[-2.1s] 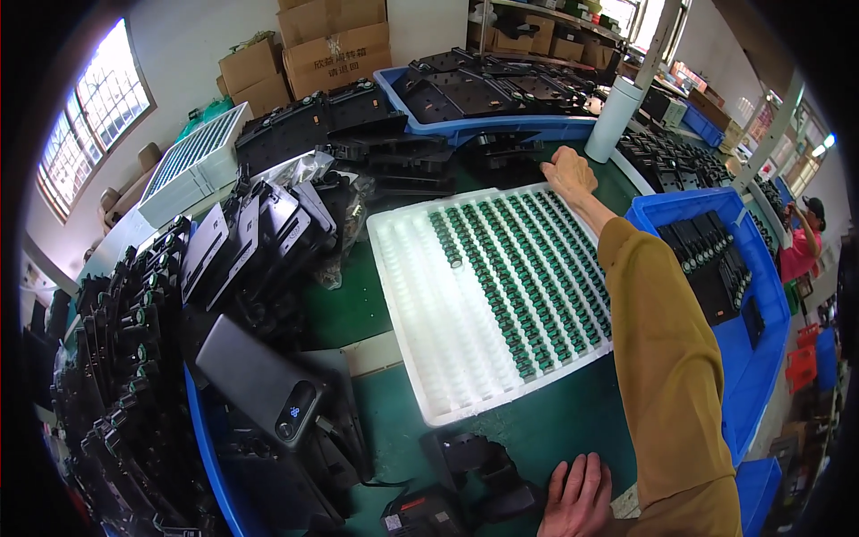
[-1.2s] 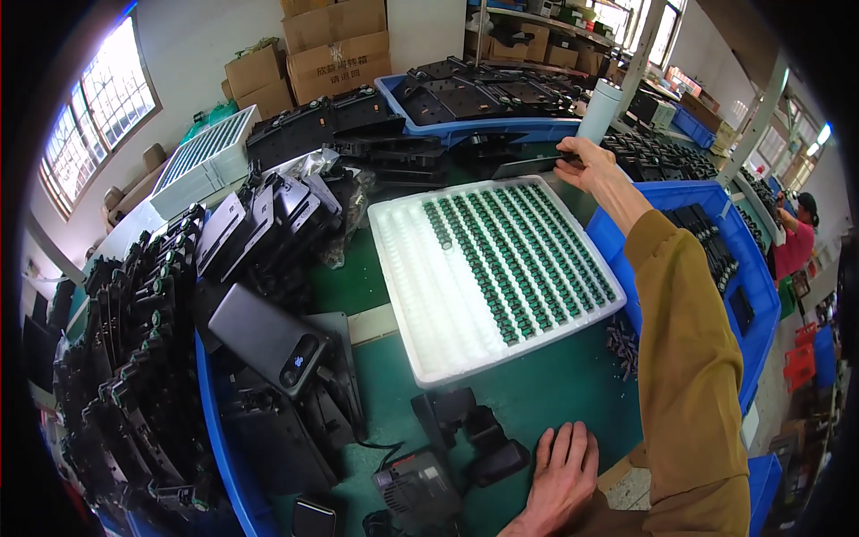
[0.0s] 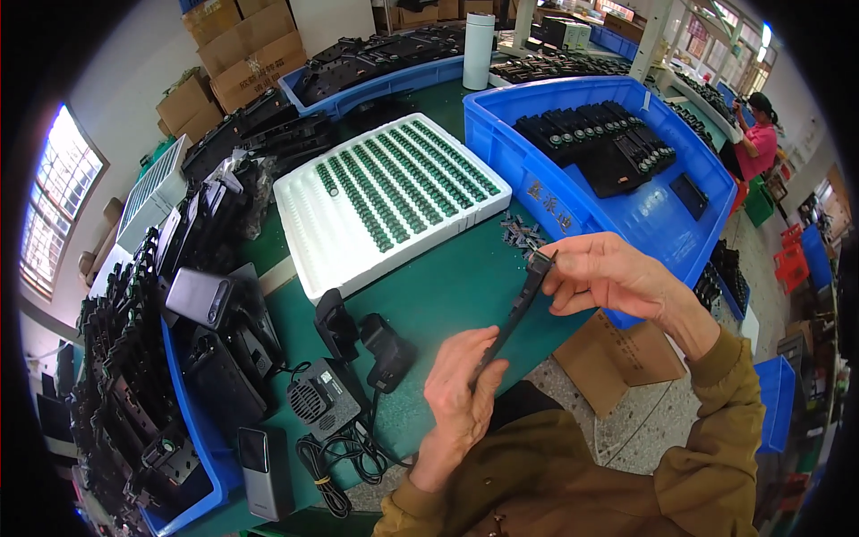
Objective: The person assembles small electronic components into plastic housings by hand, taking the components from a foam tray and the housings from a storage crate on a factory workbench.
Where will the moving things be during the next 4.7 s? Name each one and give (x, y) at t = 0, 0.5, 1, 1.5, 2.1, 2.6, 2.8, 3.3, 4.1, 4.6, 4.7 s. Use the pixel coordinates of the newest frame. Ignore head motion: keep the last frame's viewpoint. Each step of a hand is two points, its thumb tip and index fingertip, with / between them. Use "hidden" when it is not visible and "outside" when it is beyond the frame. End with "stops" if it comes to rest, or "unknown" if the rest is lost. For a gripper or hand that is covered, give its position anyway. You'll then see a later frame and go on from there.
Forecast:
black plastic housing: (511, 317) (489, 310) (462, 316) (460, 309) (449, 313) stops
round green component: (333, 192) (333, 192) (333, 192) (333, 192) (333, 192) (340, 190) (331, 168) (448, 271) stops
left hand: (503, 361)/(490, 339) (497, 356)/(474, 334) (458, 389)/(439, 308) (517, 360)/(497, 321) (510, 357)/(495, 329) (516, 358)/(500, 332) (511, 357)/(496, 328) (502, 358)/(490, 331) stops
right hand: (557, 273)/(538, 271) (498, 260)/(471, 241) (483, 272)/(462, 254) (465, 264)/(445, 260) (353, 185)/(347, 182) (342, 184)/(342, 182) (341, 167)/(338, 164) (455, 275)/(446, 265) stops

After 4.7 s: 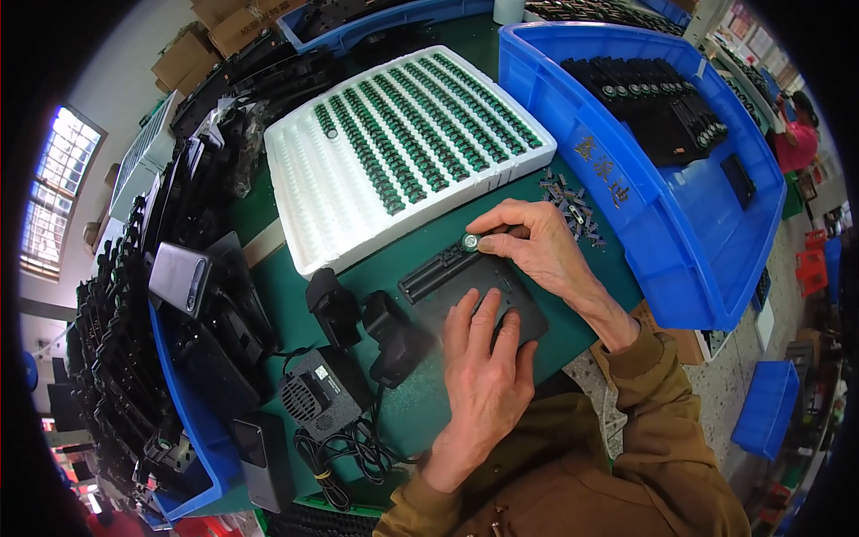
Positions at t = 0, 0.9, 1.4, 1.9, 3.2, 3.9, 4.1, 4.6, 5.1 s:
small metal pin connector: hidden hidden hidden hidden (546, 253) (511, 270) (509, 271) (506, 279) (505, 279)
right hand: (484, 244)/(471, 231) (493, 245)/(471, 228) (476, 245)/(467, 235) (529, 224)/(516, 202) (552, 254)/(542, 249) (526, 273)/(509, 259) (523, 269)/(510, 260) (520, 280)/(507, 269) (519, 294)/(514, 285)

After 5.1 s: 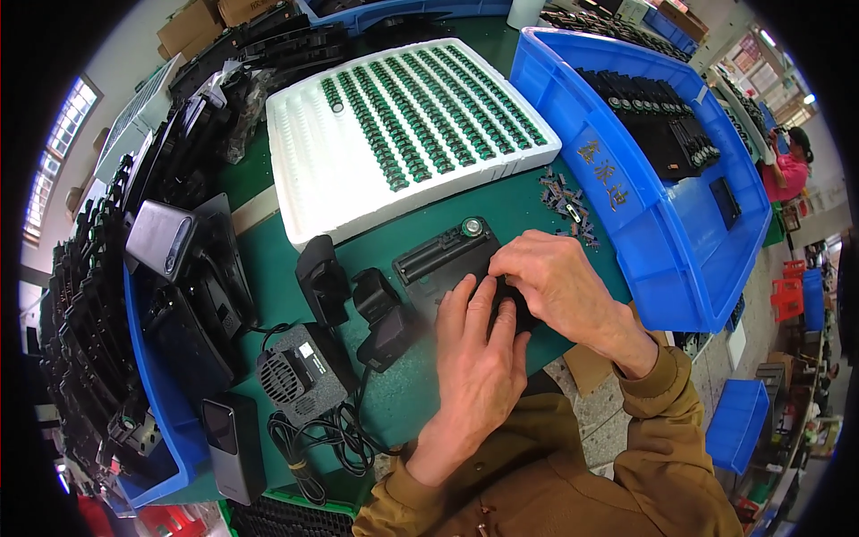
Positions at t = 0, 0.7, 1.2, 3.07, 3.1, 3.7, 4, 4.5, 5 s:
black plastic housing: (463, 274) (463, 274) (470, 272) (682, 138) (683, 141) (664, 153) stops
round green component: (472, 227) (472, 227) (478, 221) (722, 142) (722, 142) hidden hidden hidden (689, 158)
small metal pin connector: (500, 269) (499, 269) (504, 266) (695, 149) (695, 151) (668, 168) (664, 170) stops
left hand: (514, 339)/(513, 303) (512, 339)/(509, 305) (505, 336)/(510, 302) (522, 363)/(483, 305) (522, 363)/(483, 305) (520, 363)/(485, 308) (521, 361)/(487, 309) (512, 355)/(491, 309) (525, 352)/(495, 308)
right hand: (513, 284)/(509, 275) (502, 241)/(482, 214) (489, 240)/(463, 211) (718, 150)/(717, 134) (716, 151)/(715, 136) (691, 167)/(693, 160) (686, 167)/(691, 161) (678, 165)/(686, 152) (674, 165)/(686, 152)

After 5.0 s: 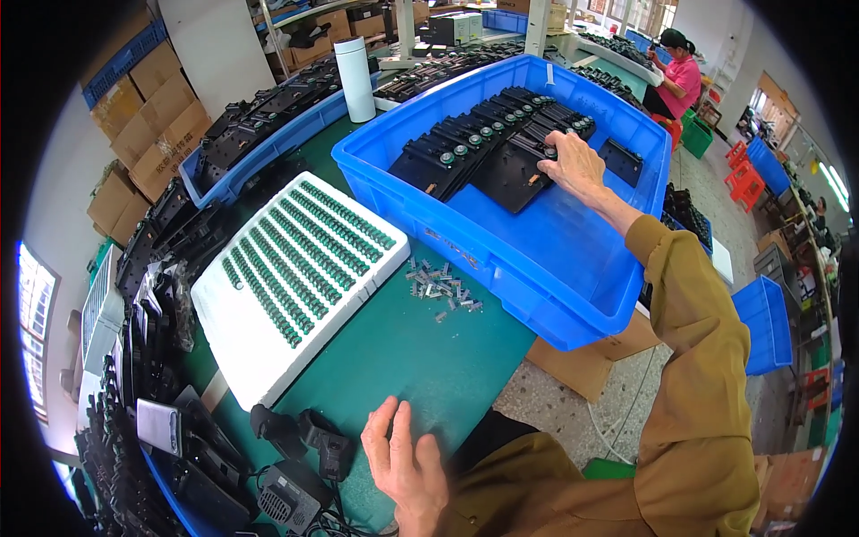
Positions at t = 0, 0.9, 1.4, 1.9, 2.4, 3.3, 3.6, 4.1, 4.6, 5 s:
black plastic housing: hidden (235, 207) (235, 207) (235, 207) (249, 188) (366, 368) (397, 365) (385, 377) stops
left hand: (432, 433)/(401, 405) (463, 409)/(435, 385) (468, 418)/(452, 388) (478, 430)/(456, 397) (489, 431)/(457, 398) (422, 450)/(423, 447) (444, 431)/(424, 413) (446, 414)/(420, 389) (449, 412)/(426, 389) (454, 414)/(431, 393)
right hand: (542, 166)/(550, 145) (287, 304)/(271, 287) (259, 180)/(256, 167) (310, 159)/(298, 143) (293, 148)/(286, 146) (434, 338)/(451, 350) (445, 347)/(450, 361) (427, 344)/(427, 337) (267, 278)/(262, 274) (254, 276)/(252, 273)

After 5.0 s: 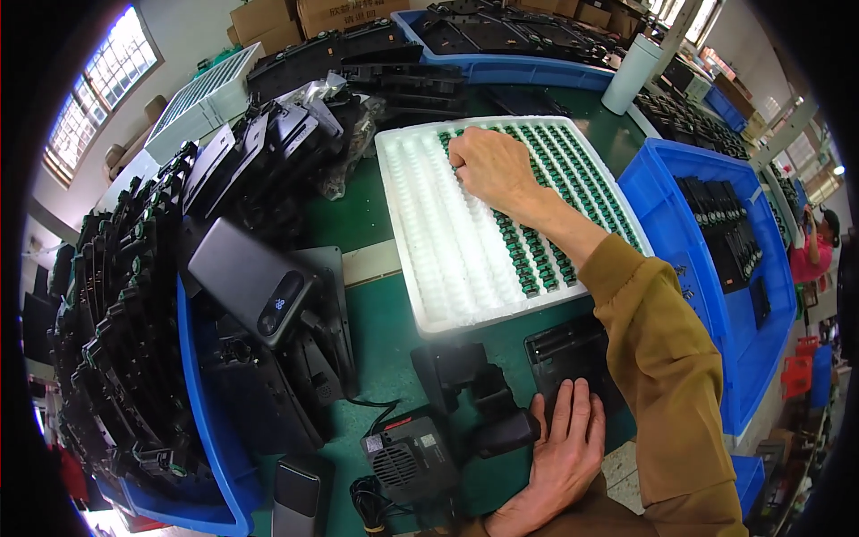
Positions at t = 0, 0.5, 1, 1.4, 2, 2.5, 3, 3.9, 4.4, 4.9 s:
round green component: (455, 168) (534, 164) (590, 312) stops
right hand: (466, 169)/(465, 164) (537, 173)/(522, 152) (587, 313)/(585, 300) (588, 312)/(585, 302) (595, 317)/(590, 302) (599, 315)/(593, 300) (593, 314)/(590, 302) (594, 315)/(593, 303) (595, 318)/(591, 304) (591, 319)/(586, 301)

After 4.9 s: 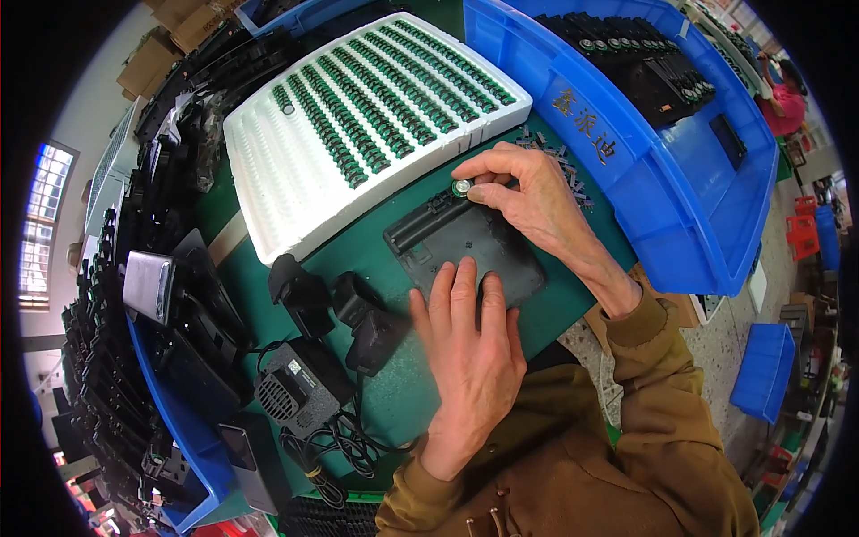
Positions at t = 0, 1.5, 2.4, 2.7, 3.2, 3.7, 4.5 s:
small metal pin connector: hidden (541, 201) (530, 228) (509, 227) (504, 232) stops
right hand: (473, 194)/(460, 176) (552, 204)/(542, 191) (541, 229)/(533, 218) (519, 232)/(501, 214) (516, 234)/(494, 220) (519, 238)/(502, 220) (494, 193)/(467, 165)

